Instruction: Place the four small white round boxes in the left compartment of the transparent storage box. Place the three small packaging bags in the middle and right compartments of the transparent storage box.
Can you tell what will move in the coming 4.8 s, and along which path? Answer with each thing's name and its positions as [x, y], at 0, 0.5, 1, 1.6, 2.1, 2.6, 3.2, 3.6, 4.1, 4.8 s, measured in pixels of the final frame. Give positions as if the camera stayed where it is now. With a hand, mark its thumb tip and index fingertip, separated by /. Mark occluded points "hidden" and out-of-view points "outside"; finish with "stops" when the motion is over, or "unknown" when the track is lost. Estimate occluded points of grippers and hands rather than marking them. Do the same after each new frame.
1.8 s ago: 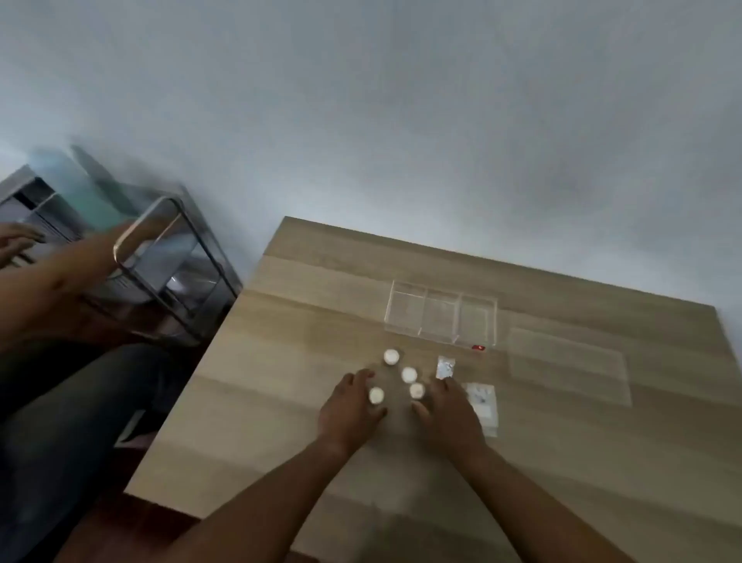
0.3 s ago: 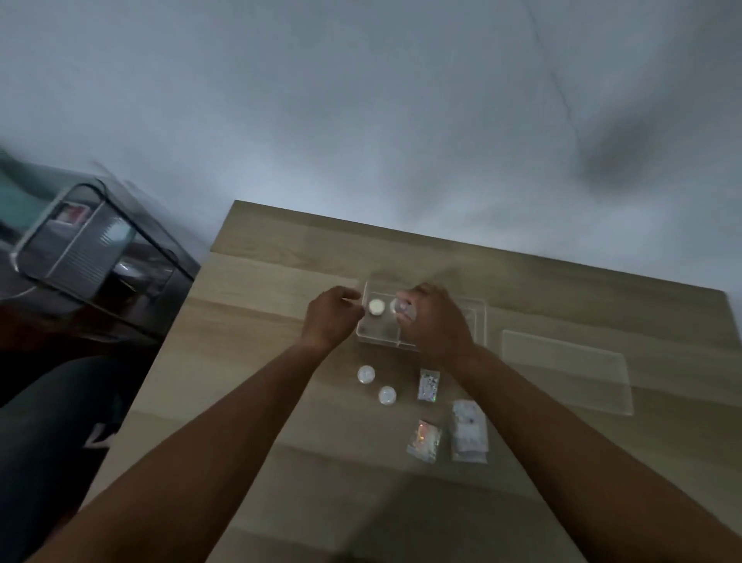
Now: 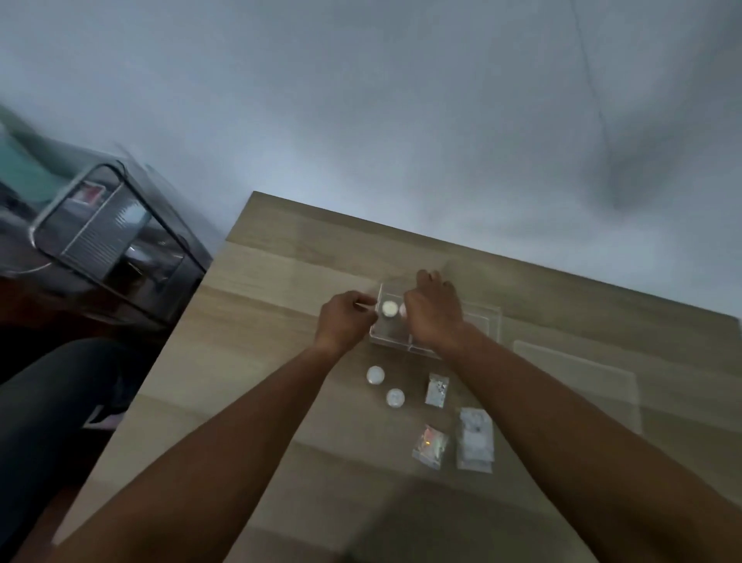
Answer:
small white round box: [376, 375] [376, 375] [375, 377] [392, 319] [384, 324] stops
small white round box: [395, 397] [395, 397] [395, 402] [432, 403] [437, 338] [401, 328] [407, 327] stops
small iridescent orange bag: [430, 446] [430, 446] [430, 446] [430, 446] [430, 446] [430, 446] [430, 446] [430, 446] [428, 448] [434, 329]
small silver glitter bag: [437, 390] [437, 390] [437, 390] [437, 390] [437, 390] [437, 390] [437, 390] [437, 390] [440, 393] [467, 399]
left hand: [372, 315]/[372, 303] [357, 328]/[359, 324] [375, 382]/[377, 364] [392, 319]/[395, 307] [391, 309]/[393, 298] [375, 325]/[372, 315] [376, 327]/[368, 313] [413, 418]/[411, 408] [428, 451]/[425, 427] [437, 324]/[445, 318]
right hand: [410, 307]/[414, 304] [403, 319]/[403, 316] [394, 407]/[397, 390] [427, 416]/[436, 399] [432, 351]/[442, 335] [403, 329]/[408, 315] [437, 333]/[432, 336] [462, 392]/[458, 394] [439, 400]/[441, 384] [485, 397]/[467, 384]

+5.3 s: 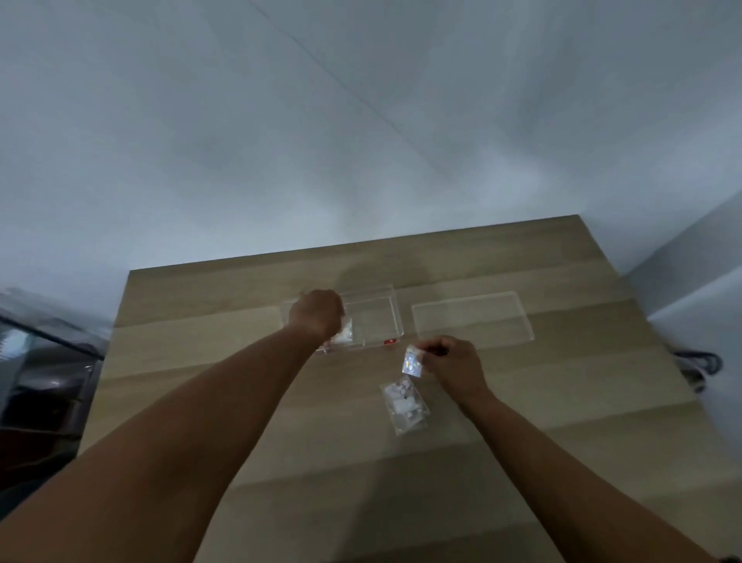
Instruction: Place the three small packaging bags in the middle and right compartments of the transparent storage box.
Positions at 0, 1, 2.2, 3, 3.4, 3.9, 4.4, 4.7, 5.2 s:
small silver glitter bag: [413, 361] [337, 320] stops
small clear bag with dark dot: [402, 400] [402, 400] [403, 402] [426, 398] [436, 392] [434, 371] [453, 365] [449, 352] [377, 303]
small clear bag with white contents: [408, 418] [408, 418] [408, 418] [396, 407] [401, 413] [385, 350] [374, 318] [377, 317] [379, 325]
left hand: [332, 324]/[339, 318] [280, 346]/[279, 342] [373, 415]/[373, 413] [399, 404]/[371, 382] [399, 409]/[387, 394] [382, 351]/[376, 354] [376, 317]/[368, 311] [385, 312]/[376, 303] [289, 322]/[278, 298]
right hand: [416, 356]/[416, 350] [348, 305]/[342, 304] [402, 408]/[422, 402] [423, 404]/[436, 387] [433, 398]/[442, 386] [436, 377]/[440, 373] [462, 371]/[460, 364] [459, 356]/[459, 349] [393, 301]/[388, 304]

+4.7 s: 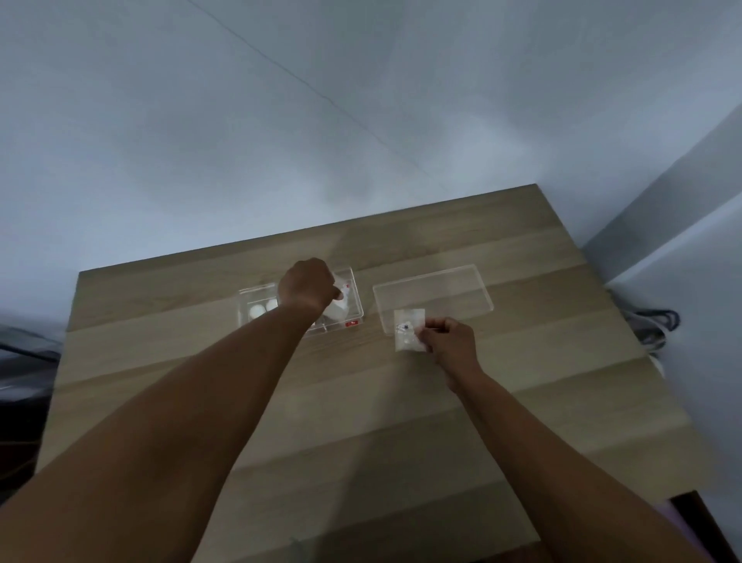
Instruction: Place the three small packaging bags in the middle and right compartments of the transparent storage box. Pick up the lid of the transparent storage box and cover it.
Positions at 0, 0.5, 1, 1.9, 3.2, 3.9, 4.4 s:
small clear bag with dark dot: [409, 330] [334, 286] [335, 304] stops
transparent storage box lid: [432, 300] [432, 300] [432, 300] [432, 300] [366, 274] [301, 304] [300, 305]
left hand: [343, 295]/[334, 286] [245, 312]/[232, 289] [228, 330]/[232, 308] [287, 316]/[292, 305] [315, 293]/[296, 265] [236, 336]/[233, 298] [246, 336]/[235, 302]
right hand: [418, 332]/[419, 325] [350, 283]/[346, 286] [347, 293]/[340, 270] [431, 273]/[418, 265] [417, 274]/[425, 265] [350, 308]/[362, 285] [351, 313]/[356, 290]

